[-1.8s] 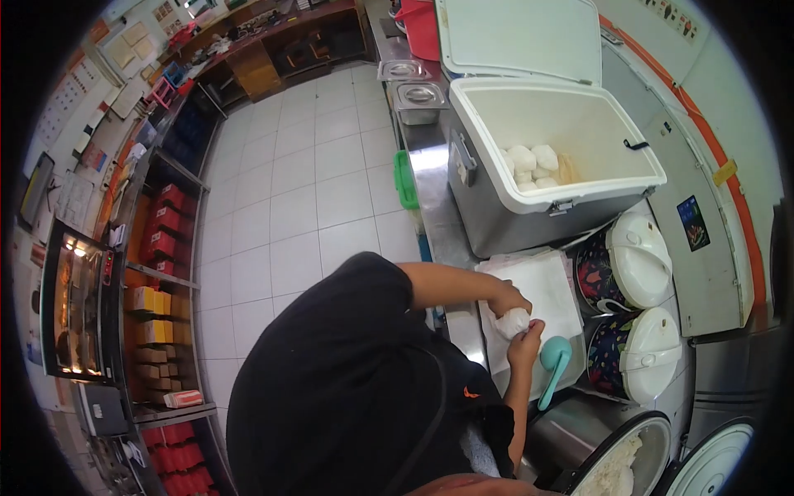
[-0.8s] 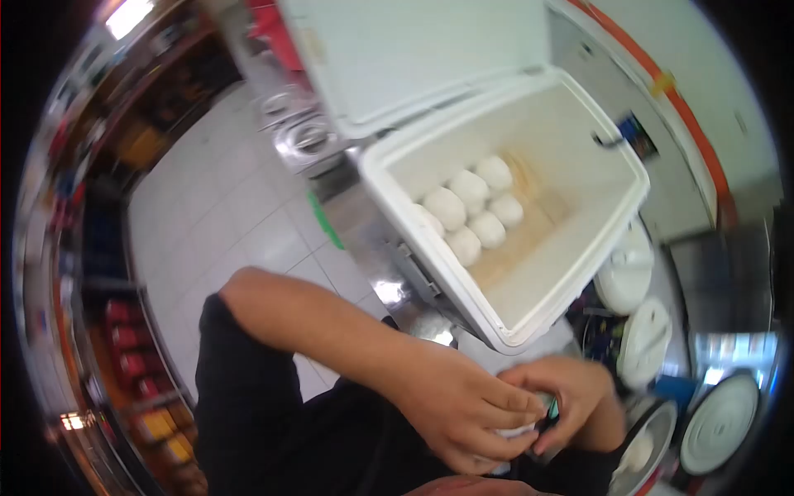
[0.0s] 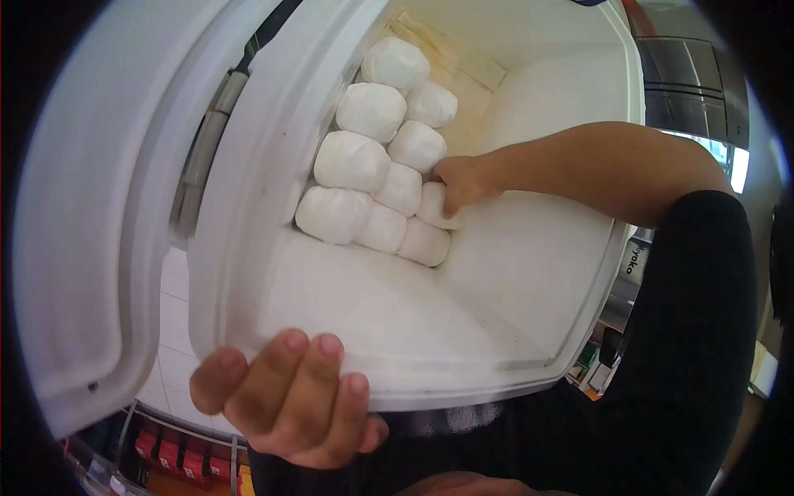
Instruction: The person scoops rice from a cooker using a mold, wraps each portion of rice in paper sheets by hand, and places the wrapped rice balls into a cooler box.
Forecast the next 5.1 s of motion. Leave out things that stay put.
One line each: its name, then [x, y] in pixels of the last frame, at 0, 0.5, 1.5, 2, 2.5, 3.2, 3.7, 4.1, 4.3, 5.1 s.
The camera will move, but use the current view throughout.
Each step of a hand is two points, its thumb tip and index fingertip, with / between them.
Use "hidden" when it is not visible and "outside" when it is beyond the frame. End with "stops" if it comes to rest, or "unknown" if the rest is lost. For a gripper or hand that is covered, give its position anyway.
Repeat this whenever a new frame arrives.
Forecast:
paper-wrapped rice ball: [351, 161] [351, 161] [334, 152] [423, 153] [454, 158] stops
paper-wrapped rice ball: [333, 213] [333, 213] [333, 213] [333, 213] [333, 213] [333, 213] [331, 209] [410, 186] [489, 115] [465, 130]
left hand: [368, 448]/[349, 379] [366, 441]/[349, 376] [358, 447]/[341, 387] [356, 447]/[344, 386] [360, 450]/[351, 390] [362, 450]/[351, 388] [362, 441]/[347, 385] [360, 439]/[346, 384] [357, 436]/[346, 382] [348, 448]/[343, 386]
right hand: [444, 219]/[440, 196] [466, 213]/[469, 197] [371, 188]/[324, 167] [454, 177]/[406, 134] [476, 180]/[456, 137] [475, 180]/[465, 150] [361, 227]/[341, 175] [453, 202]/[403, 167] [507, 129]/[477, 103] [490, 145]/[490, 128]

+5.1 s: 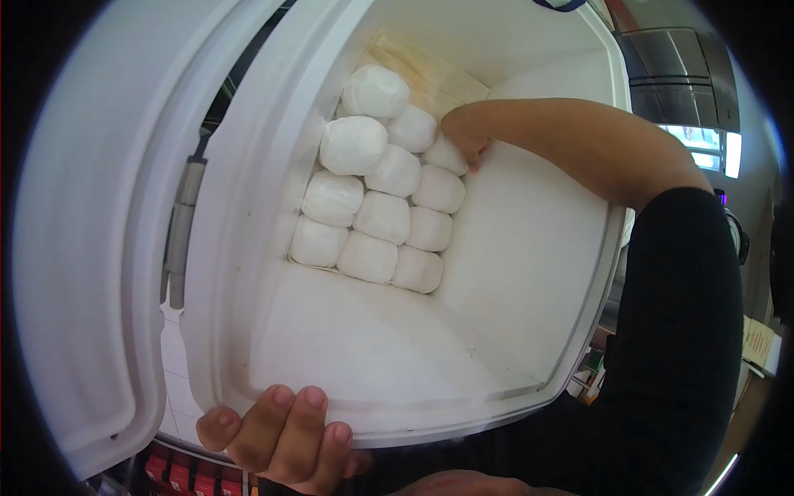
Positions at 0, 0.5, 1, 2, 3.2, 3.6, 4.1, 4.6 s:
teal rice mold scoop: hidden hidden hidden hidden [541, 265] [606, 375] [649, 301] [614, 304]
paper-wrapped rice ball: [354, 145] [347, 146] [308, 246] [319, 246] [319, 246] hidden hidden hidden
paper-wrapped rice ball: [375, 93] [375, 93] [375, 93] [328, 191] [346, 194] stops
left hand: [346, 479]/[336, 430] [352, 466]/[340, 426] [343, 462]/[330, 422] [351, 451]/[338, 423] [515, 483]/[508, 447] [611, 383]/[614, 375] [655, 338]/[657, 311] [657, 340]/[656, 303]
right hand: [474, 164]/[474, 147] [360, 145]/[355, 101] [339, 272]/[311, 213] [350, 214]/[338, 157] [556, 283]/[568, 268] [609, 357]/[629, 351] [652, 315]/[660, 303] [622, 311]/[620, 299]

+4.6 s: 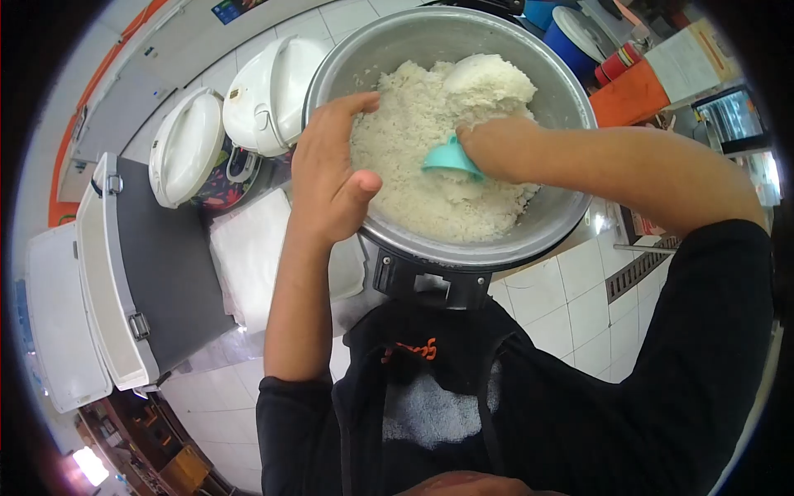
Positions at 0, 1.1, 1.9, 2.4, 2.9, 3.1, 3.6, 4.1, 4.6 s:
teal rice mold scoop: [452, 159] [408, 139] [445, 211] [500, 130] [350, 354] [289, 283] [255, 280] [255, 273] [226, 279]
paper-wrapped rice ball: hidden hidden hidden [488, 129] [364, 348] [268, 289] [257, 295] [247, 299] [240, 303]
left hand: [384, 181]/[373, 98] [317, 312]/[310, 162] [349, 298]/[335, 156] [249, 206]/[234, 193] [252, 301]/[243, 276] [252, 305]/[249, 298] [263, 305]/[236, 276] [265, 306]/[237, 274] [268, 316]/[248, 295]
right hand: [484, 153]/[471, 138] [455, 135]/[424, 110] [496, 207]/[473, 179] [534, 170]/[530, 166] [357, 371]/[360, 315] [298, 314]/[300, 305] [256, 290]/[241, 270] [257, 290]/[247, 263] [222, 306]/[232, 270]

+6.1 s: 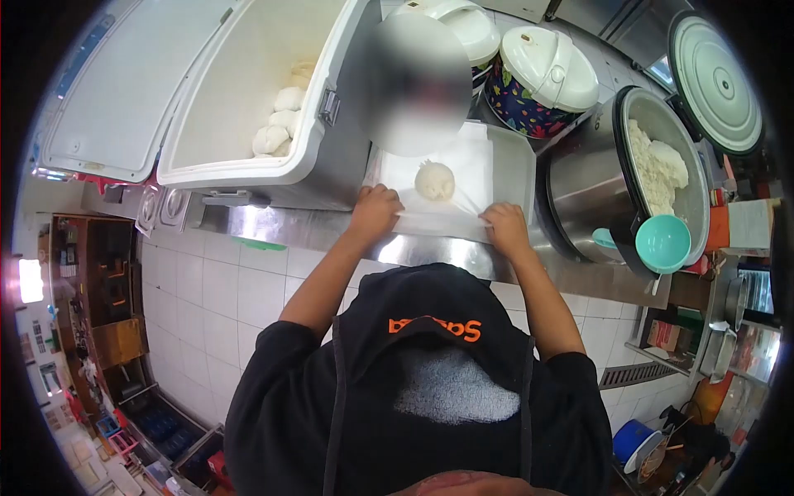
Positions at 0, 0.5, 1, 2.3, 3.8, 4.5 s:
paper-wrapped rice ball: [434, 182] [434, 182] [431, 189] [429, 189] [589, 228] [159, 107]
left hand: [393, 216]/[399, 209] [398, 185]/[397, 185] [432, 217]/[439, 206] [418, 193]/[420, 173] [528, 254]/[555, 248] [192, 190]/[173, 162]
right hand: [489, 224]/[485, 217] [481, 196]/[487, 196] [450, 166]/[452, 160] [460, 207]/[461, 208] [525, 237]/[496, 201] [236, 126]/[232, 104]

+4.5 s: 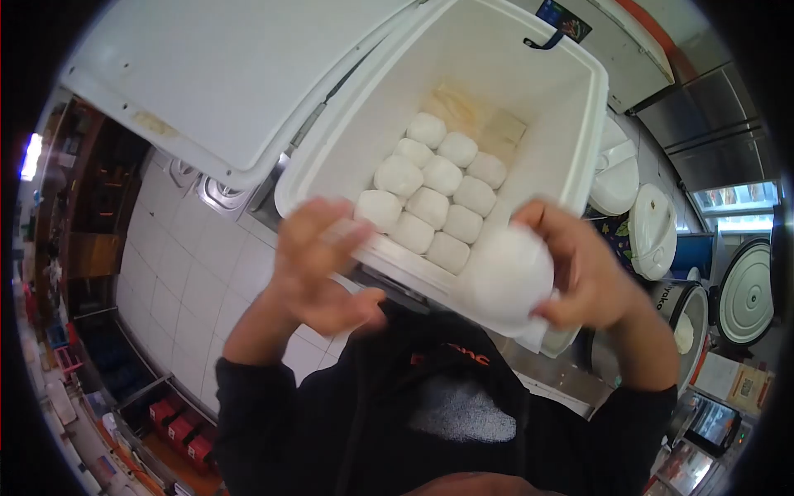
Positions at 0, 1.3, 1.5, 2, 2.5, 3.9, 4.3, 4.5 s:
teal rice mold scoop: [658, 408] [658, 408] [658, 408] [658, 408] [658, 408] [662, 321] [658, 333] [655, 340]
left hand: [399, 328]/[403, 298] [342, 246]/[345, 231] [326, 238]/[336, 220] [352, 234]/[342, 223] [560, 400]/[567, 372] [696, 373]/[701, 332] [679, 373]/[690, 335] [675, 373]/[691, 334]
right hand: [529, 311]/[505, 236] [426, 151]/[418, 145] [422, 146]/[403, 137] [677, 237]/[698, 222] [624, 408]/[649, 416] [669, 337]/[672, 328] [666, 347]/[669, 337] [664, 351]/[667, 340]

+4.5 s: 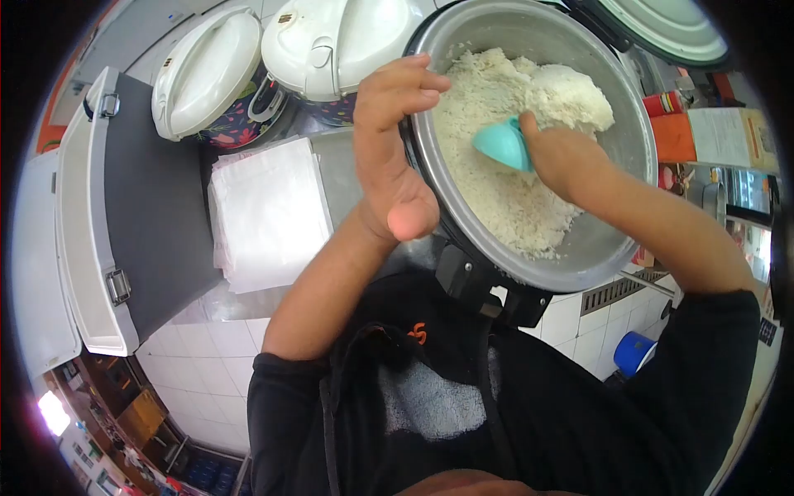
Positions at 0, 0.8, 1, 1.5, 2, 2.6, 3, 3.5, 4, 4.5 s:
teal rice mold scoop: [504, 144] [478, 176] [473, 198] [515, 212] [667, 169] [255, 232] [255, 237] [260, 224] [344, 195] [359, 201]
molded rice portion: hidden hidden hidden [512, 232] [674, 168] hidden hidden hidden [261, 229] [261, 229]
left hand: [403, 254]/[424, 85] [389, 248]/[421, 79] [404, 238]/[424, 78] [412, 213]/[429, 81] [254, 229]/[239, 200] [264, 261]/[236, 225] [268, 266]/[234, 225] unknown
right hand: [541, 149]/[534, 126] [526, 190]/[511, 161] [517, 212]/[506, 186] [567, 233]/[551, 198] [663, 211]/[628, 184] [281, 247]/[259, 221] [259, 251]/[241, 225] [254, 242]/[251, 210] [324, 201]/[343, 171] [294, 278]/[296, 262]

